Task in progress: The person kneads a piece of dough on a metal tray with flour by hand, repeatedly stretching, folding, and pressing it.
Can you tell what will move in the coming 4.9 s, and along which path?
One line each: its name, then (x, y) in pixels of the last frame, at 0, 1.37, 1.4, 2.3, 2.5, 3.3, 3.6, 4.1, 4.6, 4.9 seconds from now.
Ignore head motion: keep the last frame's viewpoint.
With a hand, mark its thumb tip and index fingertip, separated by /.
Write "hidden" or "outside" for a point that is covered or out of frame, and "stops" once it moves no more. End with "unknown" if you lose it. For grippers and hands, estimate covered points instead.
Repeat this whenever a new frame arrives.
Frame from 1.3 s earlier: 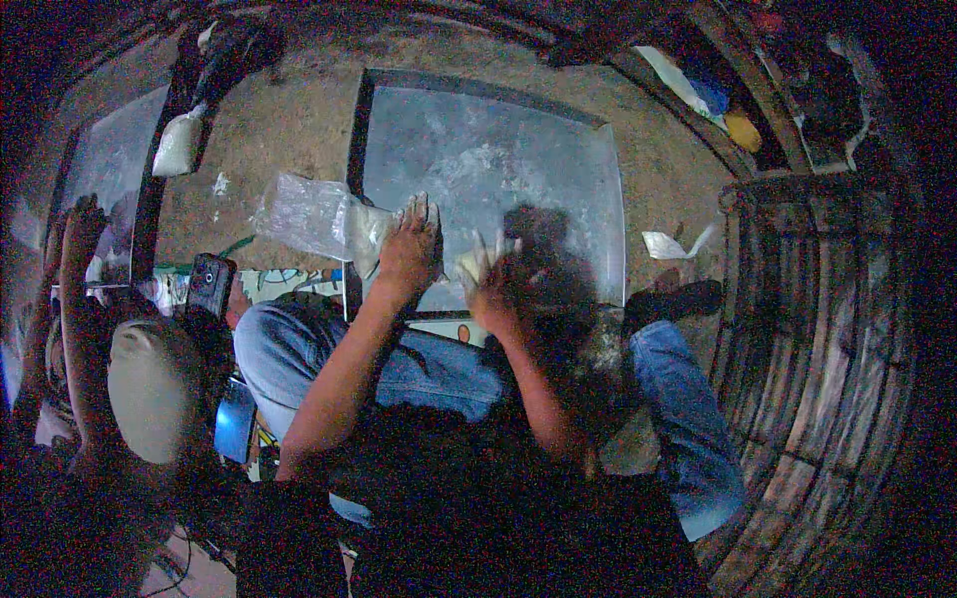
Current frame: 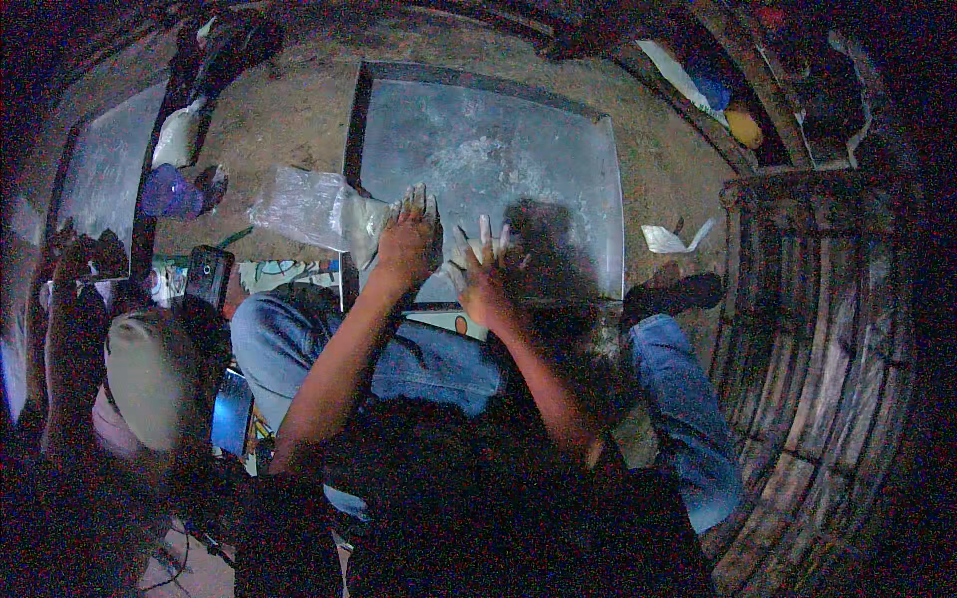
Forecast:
pale dough lump: (484, 259) (489, 214) (487, 217) (486, 230) (479, 213) (475, 196) (487, 223) (482, 248) (485, 218) (484, 187)
left hand: (439, 235)/(432, 197) (441, 236)/(436, 200) (438, 235)/(433, 199) (455, 263)/(445, 218) (456, 256)/(446, 218) (450, 256)/(440, 221) (448, 260)/(439, 225) (444, 256)/(438, 219) stops
right hand: (454, 270)/(461, 229) (451, 202)/(475, 172) (448, 212)/(472, 180) (474, 220)/(492, 187) (476, 178)/(503, 151) (465, 155)/(474, 140) (461, 232)/(469, 195) (481, 302)/(481, 276) (461, 236)/(472, 192) (452, 176)/(476, 132)

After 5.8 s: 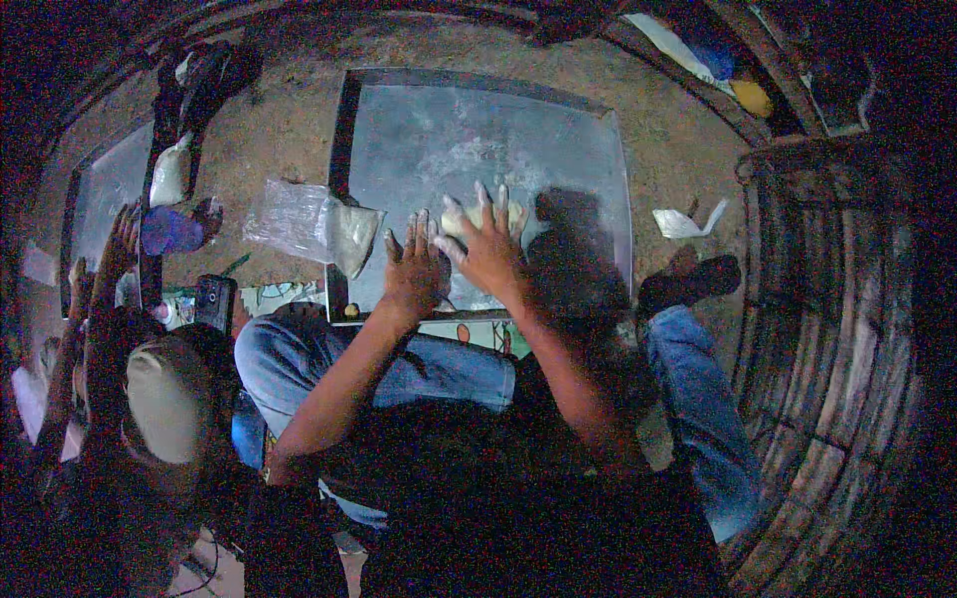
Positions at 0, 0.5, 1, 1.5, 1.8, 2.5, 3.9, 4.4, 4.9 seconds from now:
pale dough lump: (483, 221) (480, 236) (475, 186) (472, 202) (494, 238) (479, 250) (489, 294) (493, 294) (488, 275)
left hand: (442, 266)/(433, 226) (441, 264)/(430, 224) (443, 264)/(436, 229) (448, 263)/(438, 228) (447, 268)/(438, 231) (447, 270)/(439, 233) (469, 299)/(474, 272) (466, 292)/(477, 256) (470, 276)/(477, 242)
right hand: (444, 238)/(452, 199) (462, 265)/(454, 227) (454, 163)/(474, 138) (459, 207)/(469, 173) (474, 281)/(477, 247) (495, 265)/(508, 232) (515, 291)/(506, 273) (513, 283)/(509, 261) (509, 274)/(511, 244)

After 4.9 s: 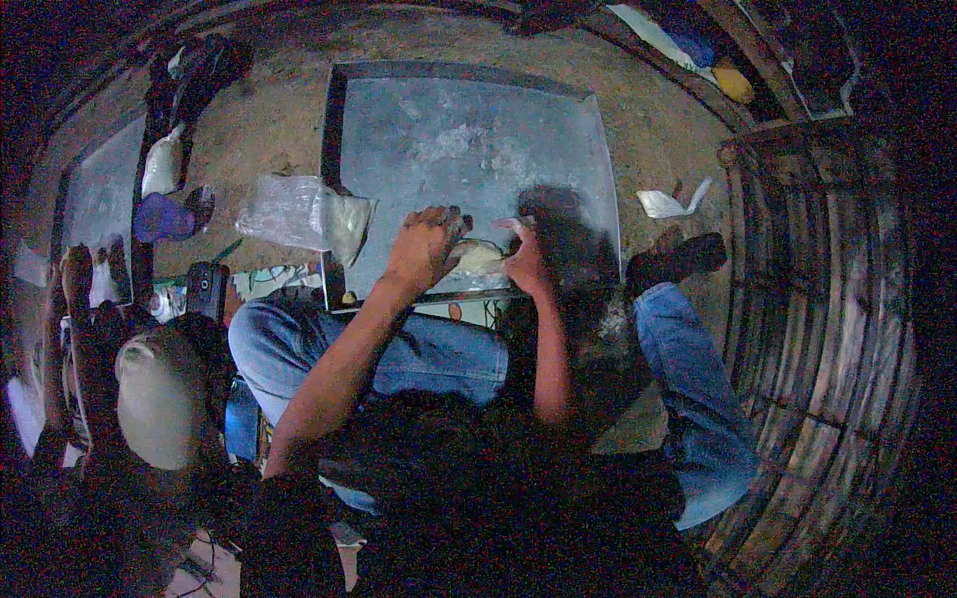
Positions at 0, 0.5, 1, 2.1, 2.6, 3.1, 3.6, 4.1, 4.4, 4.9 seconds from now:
pale dough lump: (477, 256) (478, 239) (485, 235) (472, 228) (480, 231) (479, 243) (466, 278) (474, 265) (486, 239) (538, 260)
left hand: (460, 257)/(466, 223) (459, 243)/(450, 214) (455, 249)/(454, 230) (453, 244)/(455, 213) (453, 243)/(458, 217) (453, 258)/(465, 233) (454, 280)/(462, 259) (468, 276)/(479, 253) (469, 260)/(477, 231) (470, 266)/(480, 228)
right hand: (497, 255)/(498, 226) (494, 250)/(494, 233) (463, 275)/(473, 227) (477, 246)/(481, 209) (481, 250)/(478, 196) (498, 251)/(484, 221) (494, 266)/(490, 257) (510, 265)/(498, 248) (505, 247)/(500, 227) (560, 257)/(553, 248)

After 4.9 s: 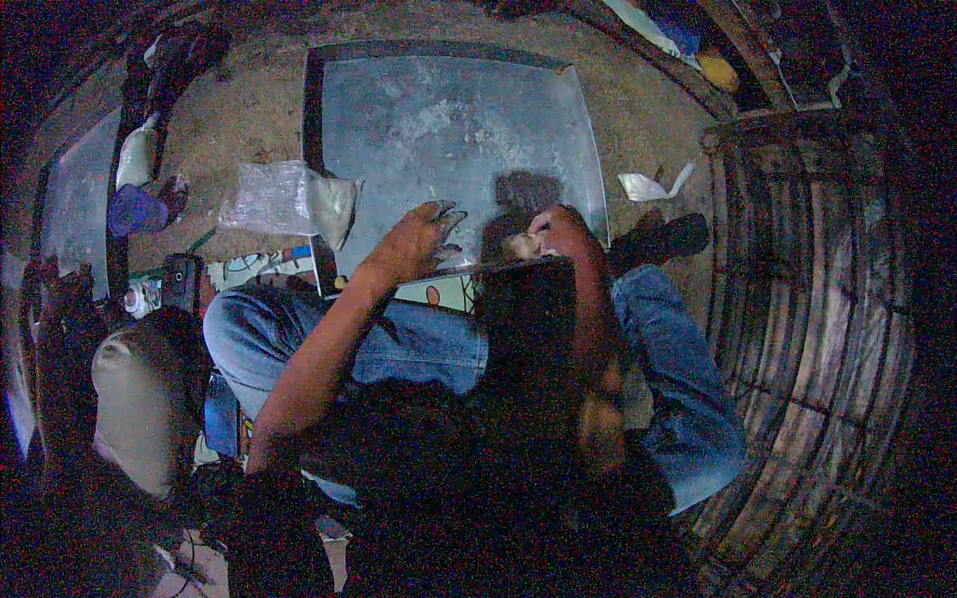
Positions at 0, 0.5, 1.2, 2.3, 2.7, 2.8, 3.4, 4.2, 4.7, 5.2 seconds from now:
pale dough lump: (523, 245) (528, 229) (498, 232) (477, 245) (475, 244) (472, 251) (462, 247) (452, 251) (429, 253) (453, 190)
left hand: (454, 251)/(464, 212) (428, 247)/(448, 211) (430, 252)/(448, 210) (433, 235)/(453, 207) (430, 230)/(452, 207) (431, 231)/(453, 208) (431, 230)/(452, 204) (434, 226)/(450, 198) (436, 199)/(437, 196) (443, 192)/(443, 205)
right hand: (547, 242)/(539, 233) (551, 224)/(544, 214) (512, 234)/(503, 223) (496, 232)/(482, 226) (499, 231)/(484, 224) (494, 234)/(479, 225) (488, 237)/(468, 233) (462, 243)/(448, 231) (445, 249)/(429, 231) (490, 169)/(497, 147)

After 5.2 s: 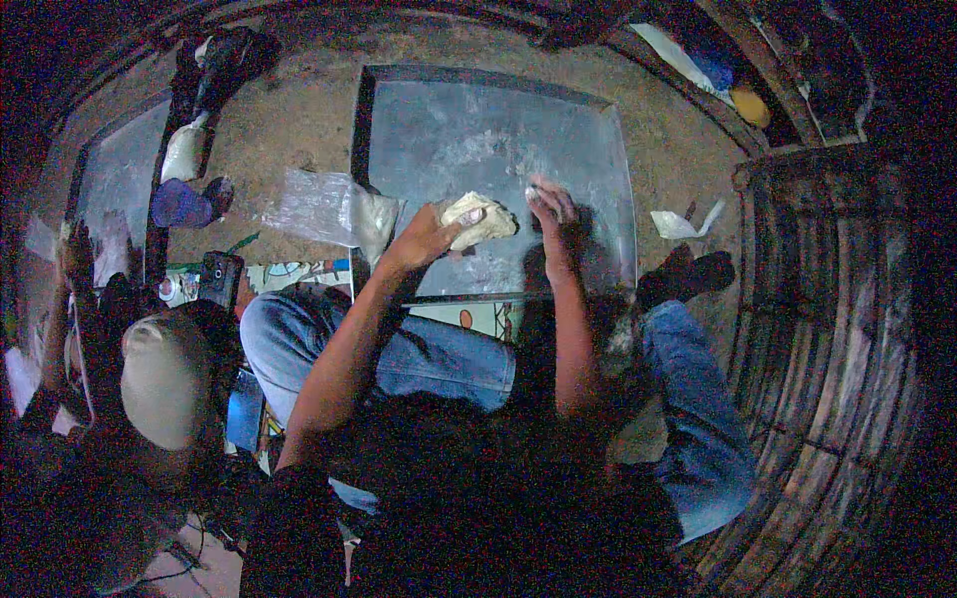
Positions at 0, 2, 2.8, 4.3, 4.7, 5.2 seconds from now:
pale dough lump: (478, 218) (443, 232) (462, 239) (424, 230) (447, 228) (484, 254)
left hand: (469, 220)/(469, 232) (471, 261)/(471, 242) (433, 193)/(483, 207) (410, 205)/(449, 200) (462, 245)/(465, 219) (481, 267)/(494, 236)
right hand: (514, 199)/(521, 177) (438, 210)/(461, 212) (437, 193)/(460, 187) (440, 259)/(422, 193) (480, 210)/(481, 180) (465, 222)/(464, 217)

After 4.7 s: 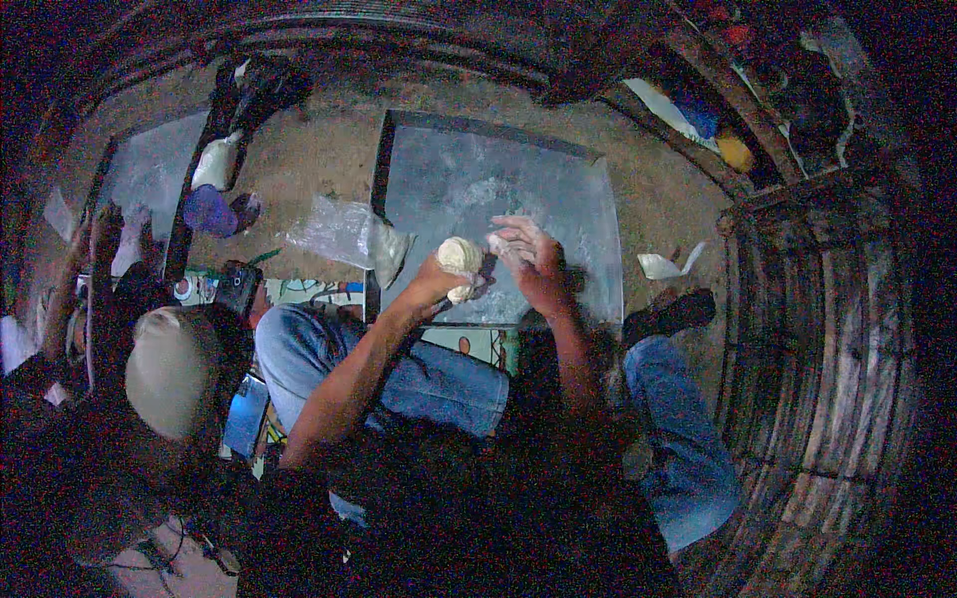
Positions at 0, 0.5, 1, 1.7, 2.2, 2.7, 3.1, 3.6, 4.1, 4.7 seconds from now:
pale dough lump: (459, 263) (490, 289) (493, 286) (485, 290) (471, 262) (494, 269) (483, 273) (489, 273) (508, 261) (466, 257)
left hand: (472, 279)/(475, 256) (488, 299)/(500, 273) (492, 318)/(505, 286) (490, 312)/(501, 289) (486, 294)/(480, 255) (505, 300)/(494, 277) (472, 243)/(491, 252) (496, 293)/(491, 297) (497, 278)/(504, 292) (486, 282)/(485, 269)
right hand: (492, 245)/(494, 219) (476, 259)/(474, 256) (486, 243)/(479, 255) (471, 261)/(480, 262) (450, 257)/(462, 252) (490, 239)/(498, 244) (499, 238)/(502, 234) (485, 241)/(489, 247) (518, 212)/(527, 220) (460, 212)/(477, 179)

